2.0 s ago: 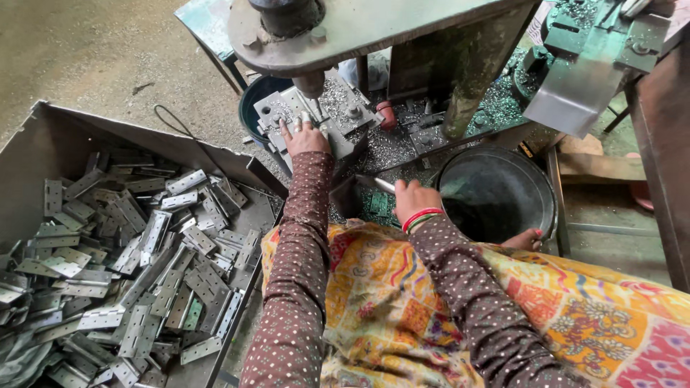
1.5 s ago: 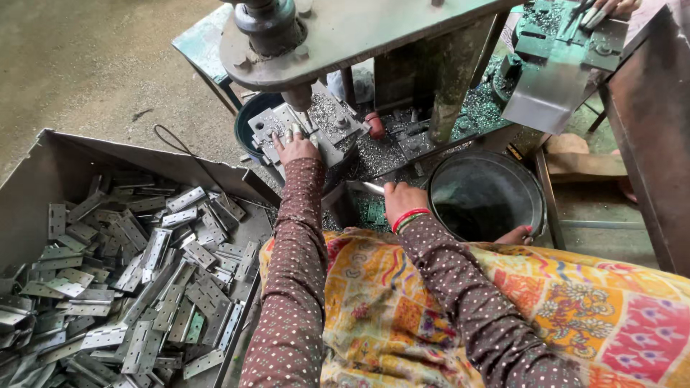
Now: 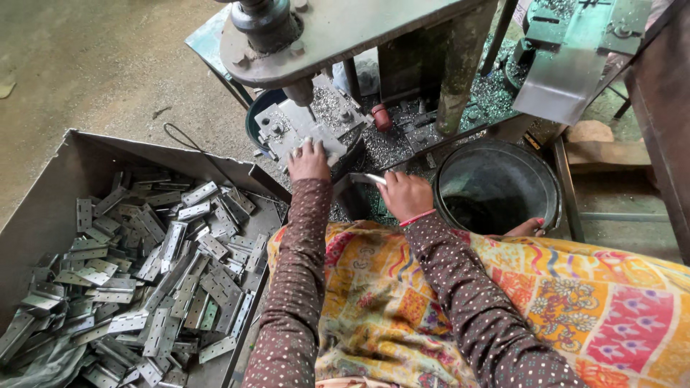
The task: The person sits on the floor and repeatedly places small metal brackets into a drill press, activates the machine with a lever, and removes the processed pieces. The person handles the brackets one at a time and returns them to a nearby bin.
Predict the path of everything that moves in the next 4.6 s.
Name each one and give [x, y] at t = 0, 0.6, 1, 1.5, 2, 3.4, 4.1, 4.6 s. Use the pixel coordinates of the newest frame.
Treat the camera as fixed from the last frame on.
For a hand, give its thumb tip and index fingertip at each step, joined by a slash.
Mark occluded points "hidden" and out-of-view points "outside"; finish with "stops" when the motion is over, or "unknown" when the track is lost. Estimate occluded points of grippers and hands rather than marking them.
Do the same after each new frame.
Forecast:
metal drill press lever: [373, 178] [373, 182] [388, 206] [387, 199] [385, 195] [371, 176] [371, 178] [368, 183]
metal hinge bracket: [321, 142] [323, 147] [318, 141] [303, 125] [303, 122] [273, 116] stops
metal hinge bracket: hidden hidden hidden hidden hidden [215, 288] [225, 262] [297, 148]
left hand: [316, 156]/[316, 139] [335, 168]/[334, 159] [324, 160]/[320, 154] [322, 150]/[320, 154] [320, 147]/[317, 152] [228, 282]/[197, 285] [226, 273]/[217, 270] [321, 176]/[301, 152]
right hand: [378, 185]/[391, 184] [378, 186]/[391, 185] [405, 225]/[409, 207] [404, 207]/[409, 200] [398, 216]/[409, 202] [388, 188]/[395, 181] [385, 193]/[392, 183] [381, 197]/[388, 189]

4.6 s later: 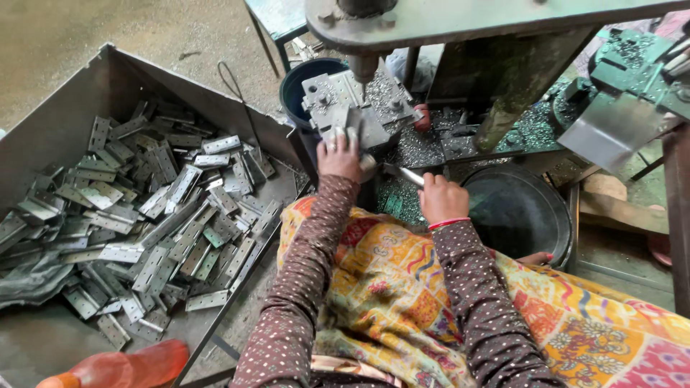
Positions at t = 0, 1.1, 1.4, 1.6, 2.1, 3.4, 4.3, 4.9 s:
metal drill press lever: [410, 176] [405, 195] [404, 198] [404, 197] [405, 199] [406, 190] [409, 177] [412, 177]
metal hinge bracket: [347, 123] [358, 120] [351, 106] [348, 107] [347, 101] [347, 96] [352, 100] [354, 126]
left hand: [363, 157]/[350, 128] [360, 138]/[358, 130] [357, 129]/[353, 132] [356, 136]/[356, 133] [354, 133]/[352, 134] [357, 125]/[352, 128] [360, 113]/[354, 106] [339, 140]/[338, 133]
right hand: [418, 193]/[428, 187] [427, 213]/[430, 207] [417, 216]/[426, 203] [423, 210]/[427, 205] [426, 217]/[428, 211] [421, 210]/[429, 200] [425, 191]/[431, 188] [427, 188]/[433, 188]

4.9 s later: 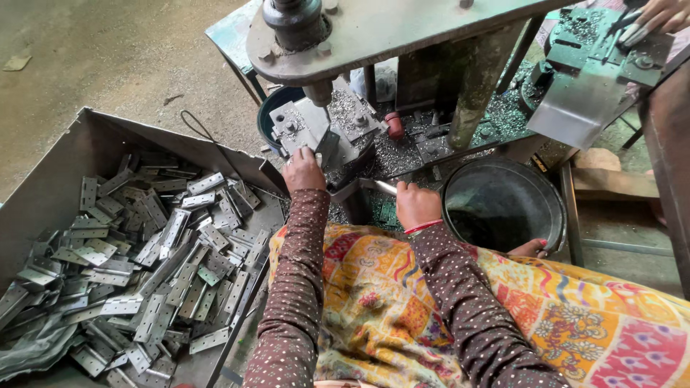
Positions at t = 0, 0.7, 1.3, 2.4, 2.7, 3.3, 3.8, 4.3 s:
metal drill press lever: [384, 186] [384, 190] [389, 203] [388, 203] [384, 190] [391, 183] [379, 177] [380, 185]
metal hinge bracket: [322, 145] [334, 148] [326, 135] [312, 118] [310, 118] [299, 117] stops
metal hinge bracket: hidden hidden hidden hidden hidden hidden [235, 275] [228, 236]
left hand: [310, 161]/[308, 155] [339, 172]/[333, 159] [337, 161]/[334, 163] [326, 147]/[324, 153] [332, 147]/[327, 149] [253, 220]/[245, 215] [243, 292]/[234, 275] [228, 248]/[223, 240]
right hand: [400, 195]/[405, 194] [400, 197]/[404, 196] [406, 234]/[411, 214] [403, 230]/[410, 207] [400, 217]/[409, 201] [404, 206]/[415, 190] [395, 193]/[406, 185] [393, 197]/[402, 191]

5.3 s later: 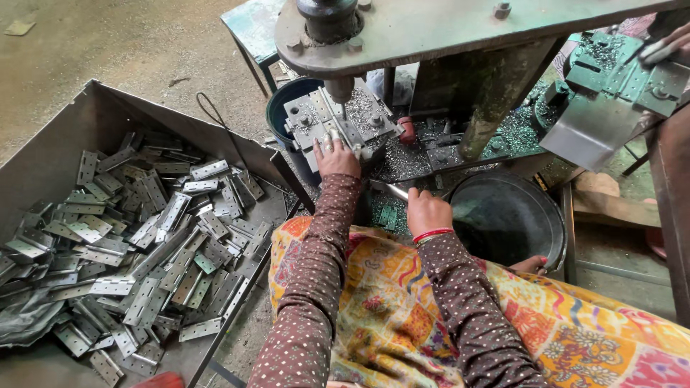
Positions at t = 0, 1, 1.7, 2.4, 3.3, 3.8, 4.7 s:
metal drill press lever: [395, 191] [399, 210] [398, 196] [395, 190] [401, 187] [402, 186] [398, 209]
metal hinge bracket: [343, 135] [343, 135] [335, 121] [327, 108] [363, 156] [344, 137] [343, 136]
left hand: [351, 152]/[344, 143] [348, 154]/[344, 147] [349, 147]/[343, 140] [340, 141]/[339, 145] [359, 168]/[358, 160] [344, 158]/[340, 136] [352, 154]/[346, 159]
right hand: [409, 208]/[417, 202] [417, 222]/[420, 215] [413, 220]/[422, 204] [410, 218]/[421, 200] [405, 191]/[414, 187] [407, 190]/[415, 187] [414, 230]/[418, 210]

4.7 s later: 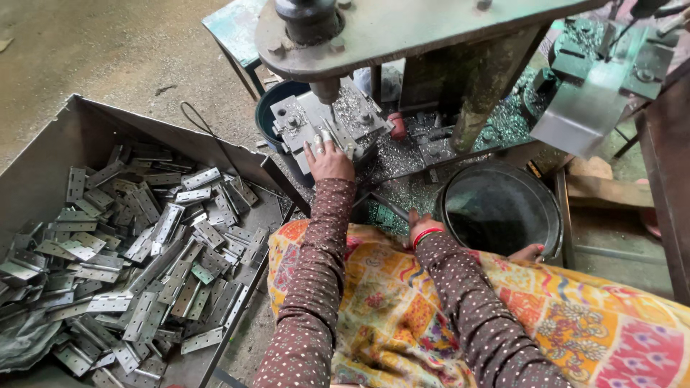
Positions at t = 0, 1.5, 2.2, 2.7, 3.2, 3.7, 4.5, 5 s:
metal drill press lever: [394, 207] [395, 193] [392, 177] [389, 172] [391, 171] [393, 178] [387, 186] [393, 189]
metal hinge bracket: [334, 137] [321, 116] [314, 107] stops
metal hinge bracket: [144, 317] [144, 317] [144, 317] [141, 301] [141, 296] [201, 219] [328, 147] [333, 136]
left hand: [345, 154]/[339, 160] [340, 144]/[337, 144] [254, 234]/[237, 225] [178, 283]/[176, 272] [164, 293]/[163, 276] [188, 214]/[170, 212] [339, 170]/[326, 162] [343, 154]/[336, 149]
right hand: [410, 227]/[414, 207] [415, 213]/[419, 198] [404, 193]/[412, 180] [407, 186]/[415, 178] [408, 187]/[416, 178] [405, 194]/[416, 185] [400, 199]/[409, 194] [409, 214]/[416, 202]

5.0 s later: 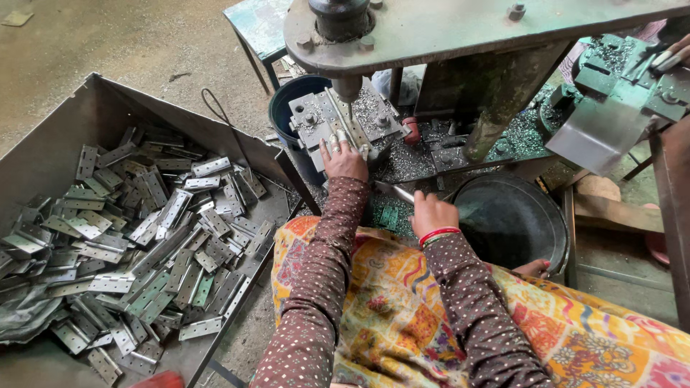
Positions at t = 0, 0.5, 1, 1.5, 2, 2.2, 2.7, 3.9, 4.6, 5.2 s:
metal drill press lever: [401, 192] [406, 201] [401, 207] [401, 210] [400, 205] [402, 200] [399, 192] [401, 197] [401, 210] [401, 208]
metal hinge bracket: [349, 135] [346, 134] [343, 129] [332, 118] [329, 105] [331, 114] [374, 162] [349, 135] [343, 133] [339, 127]
left hand: [354, 154]/[347, 149] [355, 159]/[349, 143] [352, 150]/[348, 152] [348, 147]/[346, 141] [345, 141]/[343, 143] [346, 141]/[342, 145] [361, 167]/[360, 159] [356, 156]/[353, 158] [355, 161]/[352, 161] [356, 148]/[352, 154]
right hand: [415, 218]/[424, 206] [423, 221]/[429, 214] [420, 229]/[426, 219] [417, 235]/[424, 217] [418, 234]/[424, 218] [419, 228]/[426, 212] [414, 205]/[420, 201] [418, 219]/[424, 210] [414, 236]/[424, 218] [421, 217]/[429, 218]

